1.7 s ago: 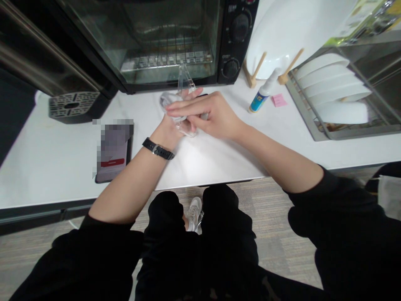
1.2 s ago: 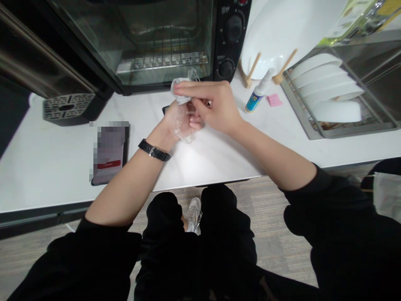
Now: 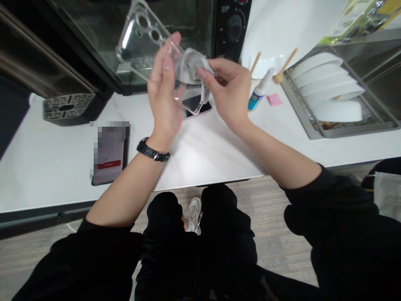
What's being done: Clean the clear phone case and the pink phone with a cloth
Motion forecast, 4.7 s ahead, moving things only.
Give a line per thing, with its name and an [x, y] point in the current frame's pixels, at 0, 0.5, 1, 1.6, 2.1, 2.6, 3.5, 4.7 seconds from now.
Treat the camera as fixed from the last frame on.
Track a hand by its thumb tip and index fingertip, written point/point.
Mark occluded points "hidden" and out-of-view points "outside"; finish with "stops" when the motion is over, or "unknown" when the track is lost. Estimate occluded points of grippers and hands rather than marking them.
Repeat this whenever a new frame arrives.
clear phone case: [163, 57] [202, 73] [199, 74] [199, 80] [196, 81] [198, 83] [198, 81] [194, 78]
light grey cleaning cloth: [193, 69] [218, 39] [208, 41] [199, 65] [198, 63] [194, 75] [190, 79] [201, 56]
left hand: [169, 59]/[175, 42] [208, 99]/[206, 63] [208, 97]/[207, 65] [208, 104]/[207, 87] [208, 89]/[206, 86] [208, 92]/[206, 90] [206, 96]/[201, 97] [201, 94]/[205, 78]
right hand: [201, 72]/[196, 72] [228, 47]/[215, 36] [225, 55]/[205, 34] [217, 75]/[184, 56] [213, 70]/[181, 54] [211, 84]/[176, 61] [202, 87]/[170, 72] [220, 79]/[188, 43]

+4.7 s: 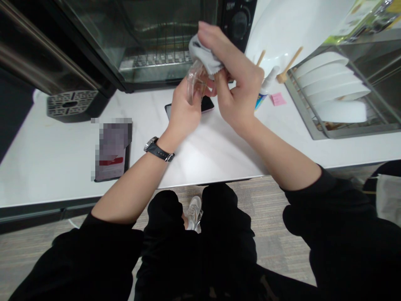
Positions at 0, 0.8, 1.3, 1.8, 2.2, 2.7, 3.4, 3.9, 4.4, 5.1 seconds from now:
light grey cleaning cloth: [205, 54] [201, 58] [201, 60] [193, 75] [207, 57] [195, 74] [211, 54] [196, 76] [209, 59] [208, 50]
left hand: [204, 92]/[208, 77] [207, 90]/[208, 82] [208, 88]/[207, 84] [205, 92]/[206, 86] [211, 89]/[211, 86] [205, 92]/[204, 98] [206, 93]/[209, 80] unknown
right hand: [223, 77]/[192, 40] [215, 80]/[190, 44] [217, 77]/[187, 45] [214, 96]/[180, 66] [226, 76]/[200, 35] [216, 82]/[181, 57] [226, 68]/[203, 38] [213, 86]/[186, 59] [221, 77]/[193, 45] [227, 69]/[207, 38]

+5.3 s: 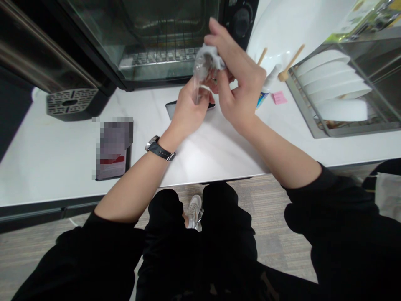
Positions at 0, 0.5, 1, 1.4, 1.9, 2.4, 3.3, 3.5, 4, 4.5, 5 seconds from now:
clear phone case: [201, 74] [203, 80] [201, 76] [198, 81] [199, 77] [201, 75] [205, 81] [204, 82] [199, 84] [205, 81] [211, 99]
light grey cleaning cloth: [211, 59] [205, 69] [213, 56] [201, 73] [210, 61] [209, 53] [210, 57] [209, 56] [203, 72] [216, 57] [222, 50]
left hand: [215, 97]/[215, 84] [216, 95]/[214, 90] [217, 96]/[213, 80] [214, 96]/[211, 92] [213, 94]/[209, 82] [212, 95]/[210, 86] [213, 93]/[216, 83] [210, 95]/[214, 88] [213, 94]/[208, 101] [217, 95]/[217, 83] [221, 88]/[219, 85]
right hand: [226, 75]/[199, 41] [219, 82]/[193, 50] [227, 63]/[202, 38] [209, 88]/[180, 59] [223, 75]/[194, 42] [222, 65]/[201, 40] [226, 75]/[202, 33] [226, 74]/[207, 32] [199, 95]/[184, 61] [233, 76]/[204, 42] [241, 48]/[224, 35]

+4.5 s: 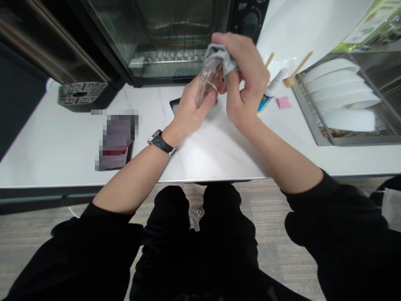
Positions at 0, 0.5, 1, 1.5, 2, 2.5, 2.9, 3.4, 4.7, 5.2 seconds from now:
clear phone case: [209, 80] [214, 98] [210, 98] [203, 103] [195, 101] [204, 109] [191, 99] [202, 112] [205, 117] [185, 94]
light grey cleaning cloth: [221, 56] [227, 50] [206, 68] [196, 72] [187, 106] [212, 81] [196, 117] [212, 84] [208, 87] [201, 105]
left hand: [220, 94]/[222, 83] [224, 87]/[223, 85] [202, 73]/[201, 86] [176, 59]/[216, 75] [163, 65]/[195, 60] [183, 63]/[214, 69] [161, 59]/[192, 55] [190, 66]/[218, 76] [197, 73]/[222, 82] [151, 60]/[181, 55]
right hand: [236, 75]/[210, 40] [246, 49]/[230, 36] [215, 70]/[203, 61] [197, 86]/[193, 86] [193, 118]/[193, 121] [206, 81]/[201, 81] [189, 122]/[193, 122] [205, 86]/[207, 86] [197, 88]/[203, 92] [192, 108]/[198, 107]

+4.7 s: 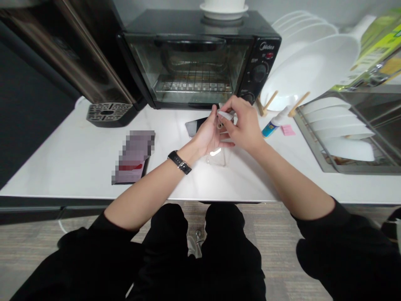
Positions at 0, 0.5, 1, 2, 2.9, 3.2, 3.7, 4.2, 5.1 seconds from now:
clear phone case: [217, 139] [201, 118] [216, 135] [213, 134] [215, 132] [214, 133] [212, 124] [214, 132] [215, 133]
light grey cleaning cloth: [226, 115] [217, 129] [225, 117] [226, 115] [223, 117] [217, 130] [222, 122] [216, 132] [221, 124]
left hand: [215, 103]/[235, 110] [178, 92]/[201, 88] [213, 100]/[232, 108] [215, 98]/[232, 105] [208, 96]/[227, 100] [209, 97]/[229, 100] [195, 92]/[219, 93] [207, 96]/[229, 98] [210, 98]/[230, 103]
right hand: [216, 116]/[221, 119] [209, 131]/[214, 130] [214, 116]/[218, 119] [217, 113]/[219, 114] [220, 116]/[221, 117] [207, 129]/[212, 132] [213, 119]/[218, 121] [205, 133]/[213, 134] [210, 122]/[218, 125]

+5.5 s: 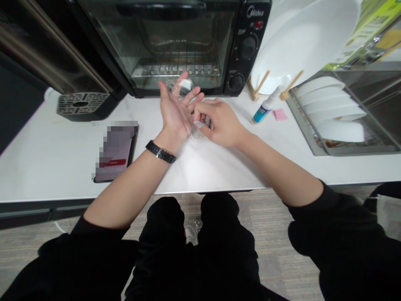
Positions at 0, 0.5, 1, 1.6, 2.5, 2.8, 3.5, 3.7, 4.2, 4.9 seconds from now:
clear phone case: [187, 108] [208, 125] [191, 111] [207, 117] [201, 117] [208, 128] [200, 117] [206, 126] [187, 107] [201, 120]
light grey cleaning cloth: [201, 124] [212, 101] [200, 130] [212, 101] [206, 105] [212, 100] [207, 104] [209, 101] [197, 132] [201, 120]
left hand: [158, 78]/[185, 71] [199, 86]/[221, 91] [163, 80]/[187, 76] [189, 74]/[213, 82] [181, 78]/[208, 83] [200, 89]/[223, 104] [186, 79]/[213, 86] [198, 87]/[223, 101] [157, 75]/[185, 76] [187, 77]/[214, 85]
right hand: [197, 126]/[200, 125] [202, 97]/[206, 102] [193, 134]/[197, 133] [207, 100]/[209, 102] [207, 110]/[206, 107] [203, 99]/[211, 103] [207, 107]/[206, 105] [202, 101]/[206, 103] [190, 134]/[194, 134] [191, 120]/[200, 120]

